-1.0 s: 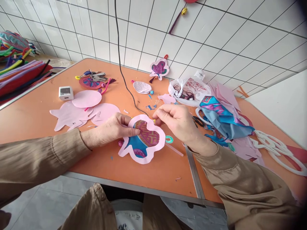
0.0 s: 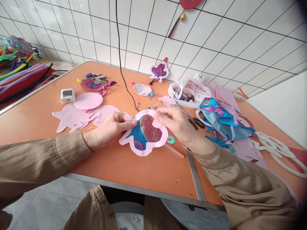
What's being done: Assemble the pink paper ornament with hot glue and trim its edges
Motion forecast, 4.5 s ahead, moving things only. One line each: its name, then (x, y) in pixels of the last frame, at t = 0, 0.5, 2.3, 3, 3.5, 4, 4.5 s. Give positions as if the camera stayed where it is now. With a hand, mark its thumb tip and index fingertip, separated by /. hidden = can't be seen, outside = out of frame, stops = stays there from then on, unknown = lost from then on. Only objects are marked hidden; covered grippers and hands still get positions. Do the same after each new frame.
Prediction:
pink paper ornament with blue fabric and green loop: (144, 133) (143, 137) (143, 131) (146, 135) (146, 138) (144, 140) (142, 141)
left hand: (145, 123)/(130, 138) (144, 124)/(130, 136) (136, 106)/(141, 119) (142, 124)/(139, 128) (144, 137)/(141, 139) (142, 134)/(138, 139) (142, 134)/(140, 136)
right hand: (148, 114)/(164, 125) (144, 123)/(155, 129) (150, 115)/(161, 127) (148, 120)/(159, 127) (145, 124)/(154, 130) (153, 122)/(152, 120) (155, 132)/(150, 139)

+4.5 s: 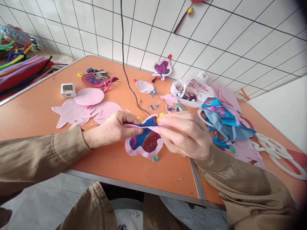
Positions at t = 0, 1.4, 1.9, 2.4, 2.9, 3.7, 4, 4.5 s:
pink paper ornament with blue fabric and green loop: (144, 139) (147, 158) (148, 143) (149, 127) (145, 123) (170, 73) (188, 84) (204, 64)
left hand: (145, 132)/(142, 134) (143, 151)/(154, 141) (146, 119)/(147, 126) (144, 115)/(137, 134) unknown
right hand: (158, 130)/(154, 138) (160, 117)/(155, 120) (154, 129)/(149, 125) (160, 113)/(156, 105) (156, 124)/(156, 130) (190, 87)/(184, 92) (214, 79)/(198, 79) (222, 64)/(213, 81)

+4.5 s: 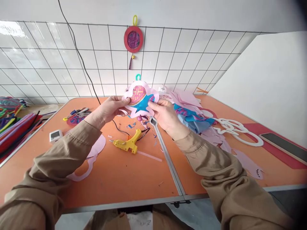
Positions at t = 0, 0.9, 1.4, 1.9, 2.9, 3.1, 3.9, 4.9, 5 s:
pink paper ornament with blue fabric and green loop: (140, 100) (138, 107) (138, 116) (138, 122) (138, 116) (142, 113) (141, 111) (136, 112) (136, 112)
left hand: (134, 99)/(131, 105) (135, 106)/(129, 112) (136, 111)/(133, 115) (140, 116)/(135, 116) (132, 122)/(133, 117) (133, 125)/(133, 125) (137, 108)/(137, 109) (136, 113)/(136, 114) (135, 114)/(136, 113)
right hand: (146, 100)/(151, 106) (142, 102)/(152, 108) (141, 106)/(145, 109) (143, 109)/(145, 110) (146, 100)/(157, 110) (150, 96)/(161, 106) (146, 104)/(147, 98) (138, 114)/(142, 121) (139, 113)/(143, 121)

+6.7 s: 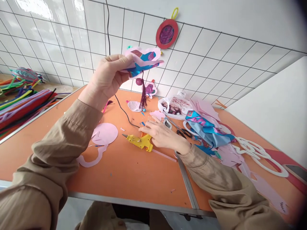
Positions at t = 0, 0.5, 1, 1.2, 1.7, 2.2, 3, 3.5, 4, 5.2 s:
pink paper ornament with blue fabric and green loop: (142, 60) (145, 67) (155, 69) (157, 71) (157, 73) (160, 76) (161, 76) (160, 76) (160, 78) (161, 82)
yellow hot glue gun: (142, 142) (198, 103) (185, 111) (185, 114) (186, 114) (188, 113) (185, 116) stops
left hand: (136, 54)/(136, 62) (143, 65)/(140, 74) (153, 71)/(151, 80) (156, 72)/(154, 81) (153, 70)/(151, 80) (155, 73)/(149, 84) (159, 74)/(150, 84) (156, 76)/(152, 84) (155, 77)/(150, 84) (154, 79)/(149, 86)
right hand: (154, 133)/(140, 131) (179, 116)/(169, 108) (168, 118)/(166, 120) (166, 118)/(172, 126) (167, 118)/(173, 126) (168, 117)/(173, 124) (165, 122)/(174, 130) (164, 119)/(175, 129) (163, 119)/(179, 130) (165, 120)/(177, 129)

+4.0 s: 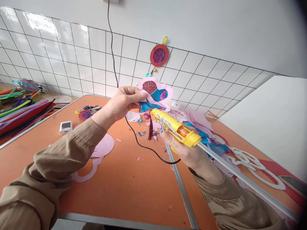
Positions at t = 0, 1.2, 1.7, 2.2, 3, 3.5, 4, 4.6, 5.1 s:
pink paper ornament with blue fabric and green loop: (153, 94) (155, 97) (141, 86) (148, 87) (165, 111) (169, 108) (171, 108) (174, 107) (176, 104)
yellow hot glue gun: (175, 128) (175, 129) (184, 130) (135, 153) stops
left hand: (149, 93)/(145, 99) (149, 95)/(144, 100) (134, 83)/(133, 87) (137, 80)/(143, 85) (164, 117)/(166, 107) (171, 114)/(164, 116) (176, 122)/(165, 117) (175, 111)/(169, 116) (143, 98)/(141, 102)
right hand: (157, 131)/(173, 142) (159, 132)/(170, 141) (166, 133)/(164, 132) unknown

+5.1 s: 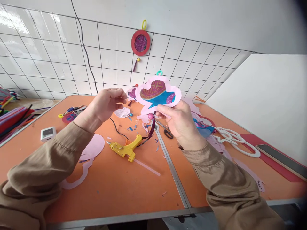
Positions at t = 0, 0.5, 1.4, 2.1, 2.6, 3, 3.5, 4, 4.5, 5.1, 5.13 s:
pink paper ornament with blue fabric and green loop: (158, 95) (166, 89) (152, 97) (153, 97) (150, 96) (145, 93) (151, 95) (152, 99) (150, 98) (147, 96) (146, 96)
left hand: (125, 92)/(122, 96) (135, 100)/(129, 102) (148, 101)/(138, 112) (150, 103)/(138, 112) (147, 102)/(137, 110) (143, 99)/(133, 107) (146, 101)/(138, 111) (153, 113)/(145, 116) (153, 111)/(144, 114) (148, 106)/(141, 110) (148, 106)/(140, 110)
right hand: (156, 106)/(161, 105) (163, 101)/(169, 100) (152, 107)/(152, 109) (171, 95)/(163, 109) (204, 81)/(196, 93) (231, 68)/(210, 104) (164, 103)/(153, 110) (145, 116)/(149, 117) (158, 101)/(150, 111) (197, 80)/(179, 110) (193, 82)/(174, 108)

